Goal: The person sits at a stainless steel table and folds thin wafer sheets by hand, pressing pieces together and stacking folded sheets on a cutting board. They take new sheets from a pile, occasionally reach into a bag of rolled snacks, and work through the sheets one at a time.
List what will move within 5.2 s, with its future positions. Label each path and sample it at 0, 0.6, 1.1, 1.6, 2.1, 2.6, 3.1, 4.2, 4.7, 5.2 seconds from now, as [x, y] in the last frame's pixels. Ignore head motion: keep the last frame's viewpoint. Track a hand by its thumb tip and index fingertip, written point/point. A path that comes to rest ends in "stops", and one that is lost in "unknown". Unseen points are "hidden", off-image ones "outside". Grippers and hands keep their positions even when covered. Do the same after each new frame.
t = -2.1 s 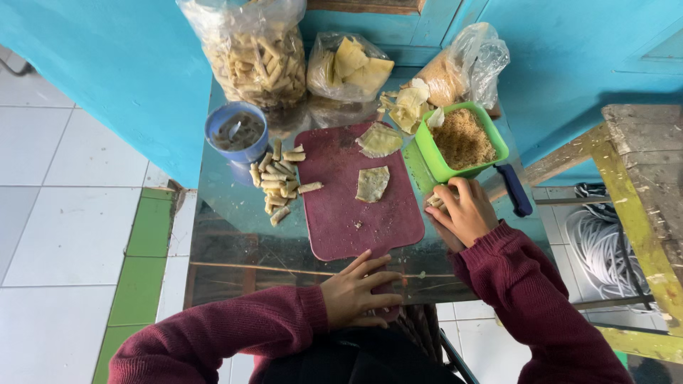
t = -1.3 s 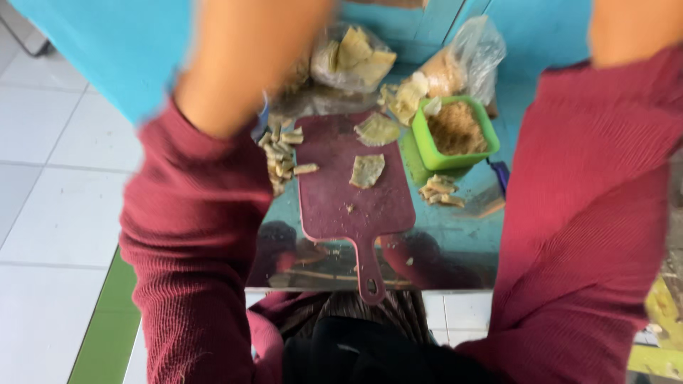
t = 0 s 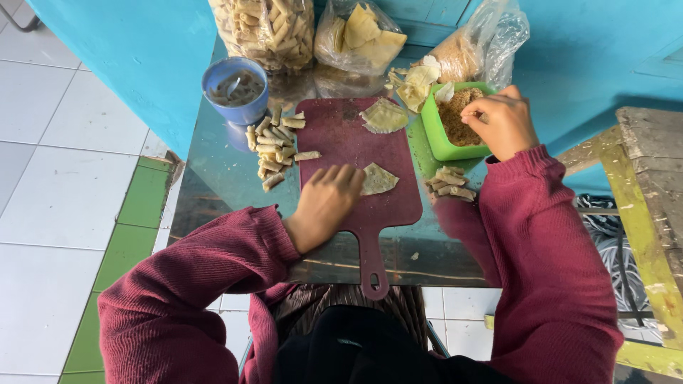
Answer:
left hand: [355, 189]/[354, 180] [363, 196]/[345, 174] [366, 189]/[343, 171] [370, 183]/[358, 172] [372, 188]/[366, 172] [372, 190]/[368, 178] [374, 193]/[375, 183] [362, 198]/[372, 189] [365, 199]/[369, 184] [372, 178]/[371, 172]
right hand: [464, 117]/[467, 114] [371, 184]/[372, 177] [376, 185]/[371, 178] [378, 185]/[376, 178] [392, 175]/[391, 169] [392, 180]/[388, 174] [392, 182]/[389, 173] [387, 186]/[384, 180] [382, 189]/[383, 179] [383, 183]/[383, 178]

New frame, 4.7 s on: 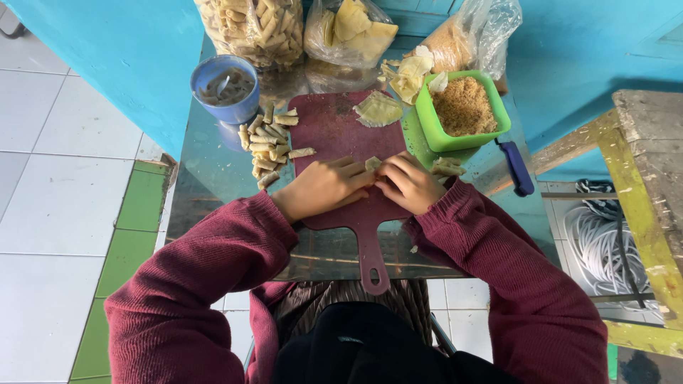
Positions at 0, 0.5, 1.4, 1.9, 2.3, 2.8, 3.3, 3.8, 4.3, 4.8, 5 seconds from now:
thin pale wafer sheet: [374, 166] [374, 165] [377, 163] [375, 161] [374, 160] [375, 156] [376, 152] [377, 148] [384, 145] [409, 191] [409, 191]
left hand: [362, 193]/[366, 179] [369, 172]/[367, 166] [369, 175]/[367, 168] [371, 174]/[369, 166] [365, 172]/[371, 160] [360, 172]/[369, 161] [360, 164]/[367, 151] [363, 157]/[370, 139] [334, 140]/[343, 122] [369, 130]/[377, 120] [371, 122]/[374, 118]
right hand: [379, 183]/[380, 173] [380, 177]/[380, 172] [382, 178]/[381, 172] [380, 172]/[382, 168] [381, 168]/[383, 163] [379, 167]/[381, 161] [384, 164]/[378, 156] [386, 163]/[378, 148] [392, 148]/[385, 140] [455, 126]/[452, 113] [446, 132]/[446, 121]

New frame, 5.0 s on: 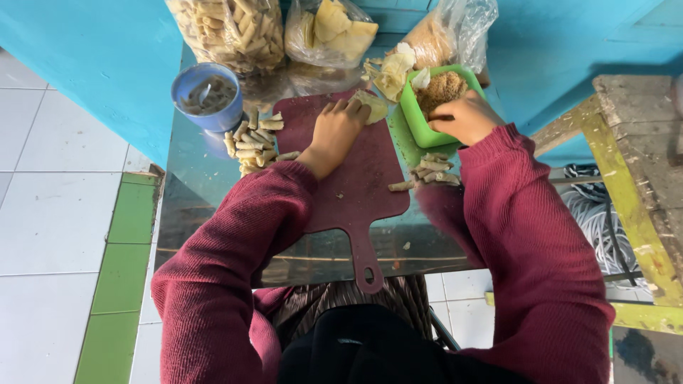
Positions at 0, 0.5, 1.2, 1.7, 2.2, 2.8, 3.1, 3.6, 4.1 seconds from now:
thin pale wafer sheet: [371, 107] [370, 107] [369, 107] [366, 169] [355, 171] [357, 168] stops
left hand: [358, 120]/[361, 116] [359, 126]/[358, 120] [360, 119]/[357, 115] [351, 173]/[347, 165] [351, 178]/[333, 163] [354, 175]/[339, 164] [358, 173]/[347, 160] [349, 189]/[358, 174] [355, 187]/[353, 175]
right hand: [433, 126]/[432, 115] [428, 121]/[429, 116] [432, 117]/[432, 114] [439, 113]/[438, 107] [362, 172]/[361, 166] [363, 174]/[363, 169] [380, 164]/[380, 159] [381, 168]/[386, 161] [372, 176]/[370, 167]

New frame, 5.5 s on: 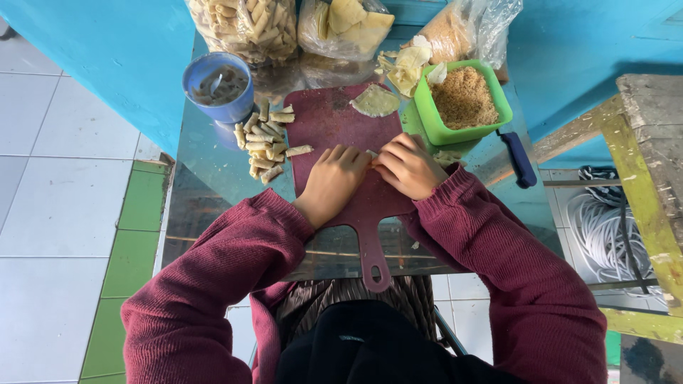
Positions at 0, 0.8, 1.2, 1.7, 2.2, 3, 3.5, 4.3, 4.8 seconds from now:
thin pale wafer sheet: [371, 158] hidden hidden [363, 145] [428, 172] hidden hidden hidden hidden
thin pale wafer sheet: [376, 100] [376, 100] [376, 100] [379, 100] [381, 100] [366, 153] [367, 152] stops
left hand: [366, 167]/[366, 158] [365, 167]/[365, 156] [358, 160]/[361, 152] [352, 127]/[363, 112] [362, 109]/[368, 103] [353, 182]/[357, 170] [350, 166]/[343, 153] [364, 165]/[343, 149] [359, 162]/[351, 156]
right hand: [379, 170]/[378, 163] [380, 164]/[378, 160] [378, 157]/[379, 151] [373, 153]/[370, 141] [451, 143]/[442, 135] [446, 120]/[444, 114] [452, 95]/[453, 93] [365, 156]/[365, 151] [368, 155]/[369, 150]

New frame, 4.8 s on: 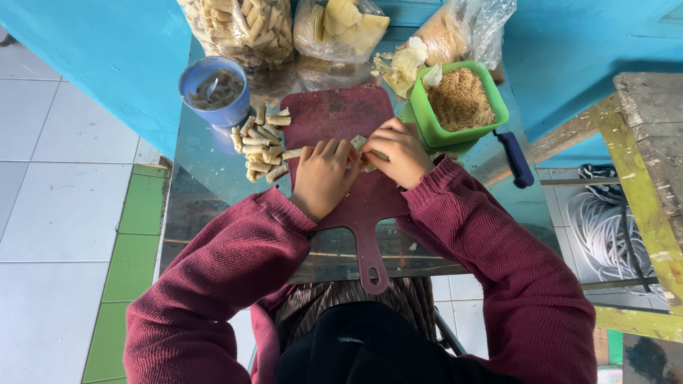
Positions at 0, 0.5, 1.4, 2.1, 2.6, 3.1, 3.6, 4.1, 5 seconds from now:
thin pale wafer sheet: [361, 150] [365, 153] [360, 152] [361, 144] [363, 144] [365, 142] [365, 141] [359, 139] [363, 133]
left hand: [357, 163]/[348, 157] [357, 169]/[356, 157] [353, 174]/[361, 160] [361, 158]/[354, 153] [360, 161]/[357, 154] [359, 152]/[357, 146] [359, 148]/[354, 143] [350, 153]/[353, 134] [350, 166]/[355, 158]
right hand: [366, 157]/[367, 152] [383, 157]/[389, 149] [374, 159]/[374, 150] [371, 154]/[371, 149] [372, 162]/[371, 156] [371, 152]/[372, 148] [372, 152]/[372, 147] [372, 148]/[363, 137] [374, 132]/[374, 127]

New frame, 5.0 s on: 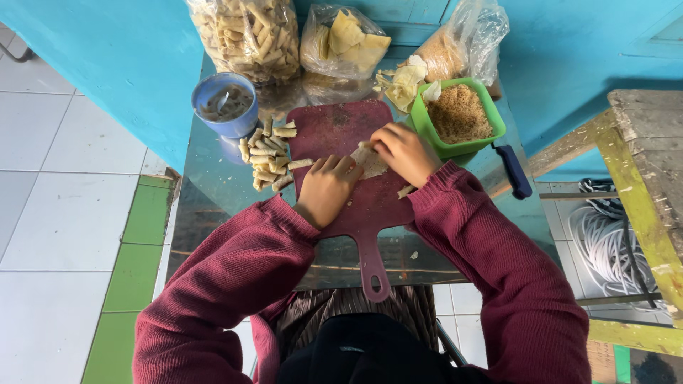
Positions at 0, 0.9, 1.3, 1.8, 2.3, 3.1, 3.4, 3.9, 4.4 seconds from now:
thin pale wafer sheet: [365, 146] [425, 167] [425, 167] [425, 167] hidden hidden hidden hidden hidden
left hand: [352, 177]/[357, 169] [358, 183]/[363, 174] [357, 184]/[362, 175] [351, 177]/[339, 165] [357, 180]/[336, 166] [361, 174]/[349, 159] [364, 181]/[359, 168] [363, 182]/[363, 175] [361, 182]/[363, 174]
right hand: [376, 145]/[376, 140] [445, 121]/[442, 111] [443, 127]/[441, 122] [426, 120]/[428, 119] [369, 177]/[364, 170] [374, 168]/[377, 165] [386, 170]/[392, 162] [381, 168]/[387, 158] [378, 169]/[375, 163]

